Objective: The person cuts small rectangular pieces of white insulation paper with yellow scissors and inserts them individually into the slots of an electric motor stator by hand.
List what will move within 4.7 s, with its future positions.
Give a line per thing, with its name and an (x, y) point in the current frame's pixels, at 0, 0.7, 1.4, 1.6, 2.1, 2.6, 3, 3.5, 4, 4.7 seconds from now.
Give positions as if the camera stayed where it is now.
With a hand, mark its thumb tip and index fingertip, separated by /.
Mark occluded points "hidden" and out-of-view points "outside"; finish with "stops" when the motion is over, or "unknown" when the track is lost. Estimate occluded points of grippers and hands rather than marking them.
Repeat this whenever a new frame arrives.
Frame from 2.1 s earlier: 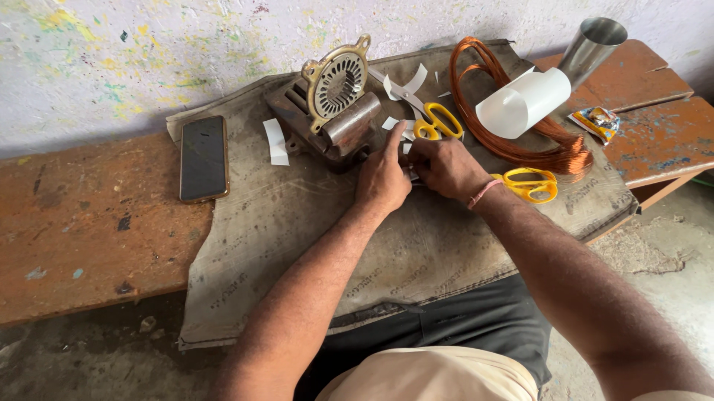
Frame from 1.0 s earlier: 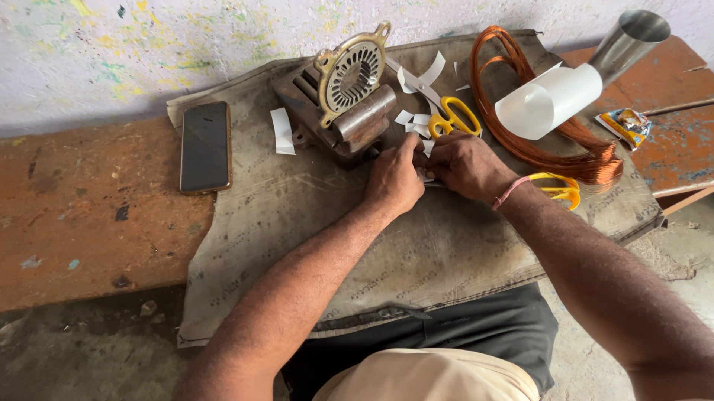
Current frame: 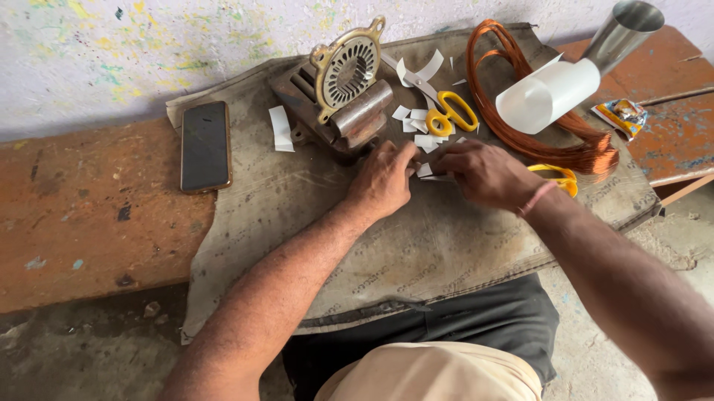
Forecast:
yellow-handled scissors: (517, 179) (522, 200) (515, 181) (511, 185) (511, 185) (503, 174) (503, 178) (507, 185) (511, 188) (513, 179)
left hand: (409, 170)/(413, 157) (428, 167)/(417, 139) (426, 178)/(416, 157) (428, 177)/(416, 155) (427, 180)/(402, 128) (413, 175)/(397, 119) (408, 174)/(416, 127) (409, 167)/(415, 134) (420, 163)/(421, 145) (416, 160)/(408, 147)
right hand: (450, 173)/(433, 171) (448, 165)/(454, 161) (431, 164)/(438, 158) (435, 160)/(437, 156) (437, 156)/(440, 150) (435, 170)/(427, 164) (441, 175)/(425, 162) (447, 182)/(426, 169) (449, 189)/(428, 180) (449, 189)/(430, 180)

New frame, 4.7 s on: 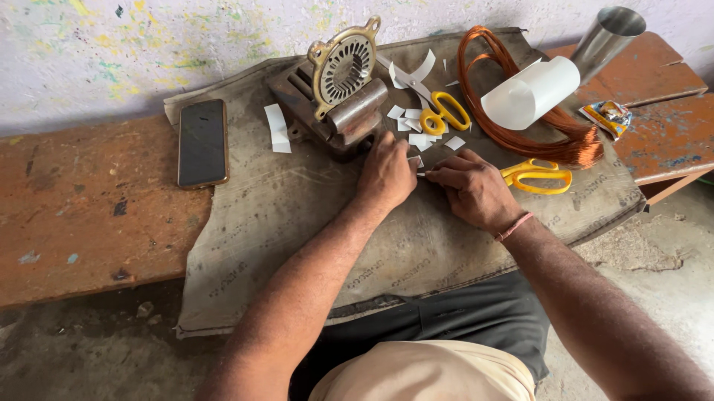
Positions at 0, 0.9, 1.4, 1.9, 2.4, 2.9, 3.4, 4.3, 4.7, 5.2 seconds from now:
small white insulation paper piece: (416, 163) (434, 153) (411, 141) (392, 147) (369, 143) (374, 94) (363, 87) hidden hidden hidden
left hand: (414, 158)/(406, 146) (427, 164)/(427, 163) (405, 146)/(405, 141) (384, 145)/(381, 141) (363, 141)/(364, 138) (311, 97)/(311, 94) (349, 82)/(362, 75) (350, 80)/(359, 71) stops
right hand: (446, 185)/(428, 176) (441, 151)/(438, 149) (421, 144)/(424, 143) (397, 159)/(391, 137) (377, 153)/(369, 138) (371, 104)/(378, 92) (365, 93)/(370, 91) (355, 92)/(356, 89) stops

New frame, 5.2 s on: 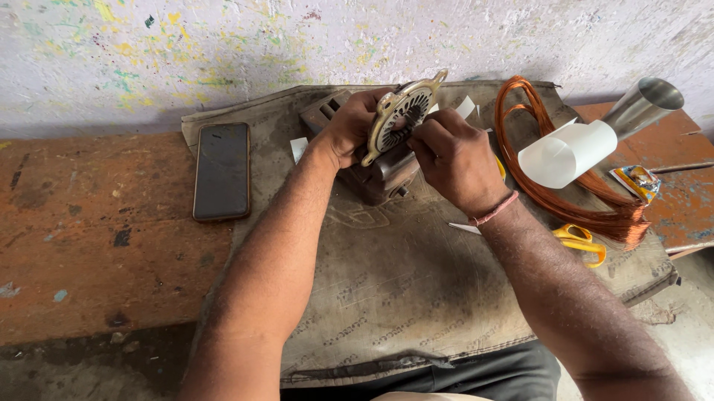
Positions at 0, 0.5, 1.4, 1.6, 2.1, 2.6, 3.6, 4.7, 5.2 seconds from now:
left hand: (404, 118)/(412, 106) (405, 117)/(413, 107) (407, 118)/(409, 116) (400, 111)/(407, 112) (395, 106)/(405, 111) (398, 113)/(403, 113) (400, 116)/(400, 118) (405, 118)/(411, 113) (401, 123)/(404, 115)
right hand: (413, 141)/(418, 136) (413, 140)/(428, 130) (424, 132)/(429, 131) (422, 132)/(431, 132) (420, 128)/(441, 128) (418, 129)/(438, 132) (421, 141)/(422, 132) (420, 148)/(419, 132) (421, 153)/(422, 130)

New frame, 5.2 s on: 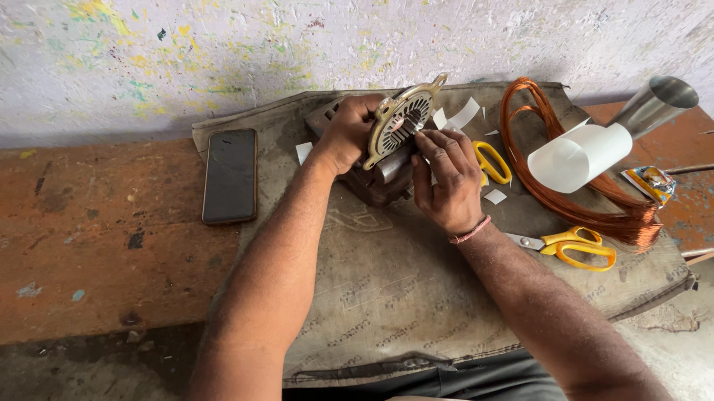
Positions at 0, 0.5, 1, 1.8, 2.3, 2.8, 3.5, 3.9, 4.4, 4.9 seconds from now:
yellow-handled scissors: (548, 244) (548, 244) (548, 244) (548, 244) (548, 244) (548, 244) (565, 251) (563, 248) (571, 246) (570, 249)
small white insulation paper piece: hidden hidden hidden (462, 190) (458, 191) (463, 202) (471, 220) (466, 222) (466, 218) (468, 225)
left hand: (401, 127)/(403, 119) (399, 122)/(403, 122) (398, 120)/(404, 117) (383, 98)/(386, 109) (357, 74)/(362, 95) (355, 76)/(361, 96) (464, 214)/(463, 196) (451, 209)/(450, 203) (455, 204)/(449, 203) (454, 212)/(448, 207)
right hand: (419, 157)/(419, 134) (425, 165)/(420, 129) (423, 165)/(418, 131) (464, 133)/(470, 117) (441, 198)/(458, 184) (448, 192)/(460, 189) (466, 211)/(466, 197) (471, 218)/(474, 206) (499, 210)/(494, 203) (471, 218)/(467, 207)

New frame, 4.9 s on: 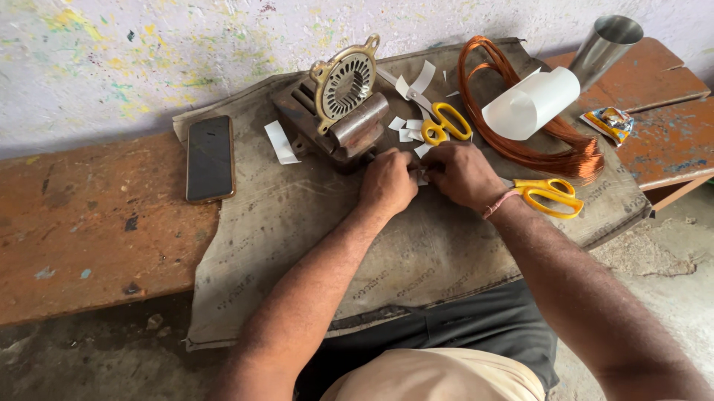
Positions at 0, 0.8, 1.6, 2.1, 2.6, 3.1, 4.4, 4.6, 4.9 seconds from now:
yellow-handled scissors: (518, 187) (514, 189) (516, 191) (518, 182) (511, 193) (512, 182) (496, 189) stops
left hand: (417, 172)/(411, 168) (411, 175)/(408, 171) (408, 180)/(408, 178) (408, 183)/(408, 182) (425, 183)/(410, 174) (421, 196)/(414, 183) (421, 200)/(411, 176) (410, 193)/(408, 164) (401, 183)/(416, 145)
right hand: (429, 173)/(425, 163) (423, 182)/(420, 172) (425, 185)/(423, 179) (454, 171)/(443, 158) (447, 173)/(437, 164) (435, 168)/(437, 165) (427, 180)/(424, 174) (424, 179)/(421, 175) (431, 184)/(416, 169)

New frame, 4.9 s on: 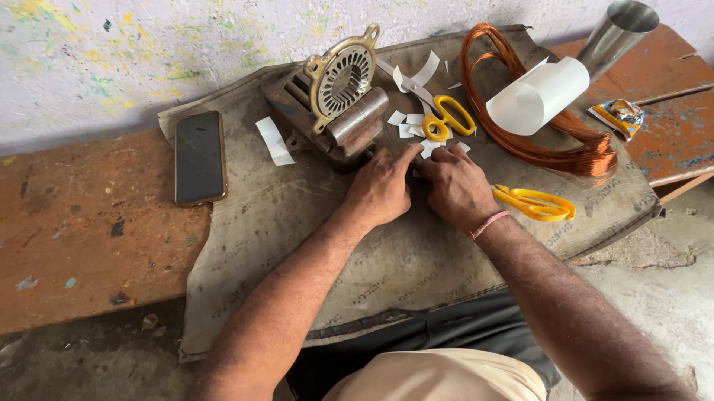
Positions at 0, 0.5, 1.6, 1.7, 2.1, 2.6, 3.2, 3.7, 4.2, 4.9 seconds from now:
yellow-handled scissors: (501, 194) (504, 198) (516, 190) (516, 190) (516, 189) (515, 190) (515, 189) (515, 190) (525, 201) (520, 189)
left hand: (401, 185)/(417, 145) (402, 188)/(412, 154) (419, 165)/(417, 164) (422, 167)/(419, 165) (418, 168)/(409, 161) (417, 169)/(412, 163) (411, 172)/(414, 167) (407, 171)/(411, 172) (419, 181)/(417, 175) (427, 192)/(418, 184)
right hand: (433, 185)/(417, 169) (439, 192)/(422, 177) (446, 169)/(448, 156) (437, 171)/(438, 158) (425, 172)/(423, 161) (429, 173)/(427, 167) (429, 175)/(423, 167) (433, 178)/(428, 170) (463, 195)/(453, 188) (435, 166)/(440, 160)

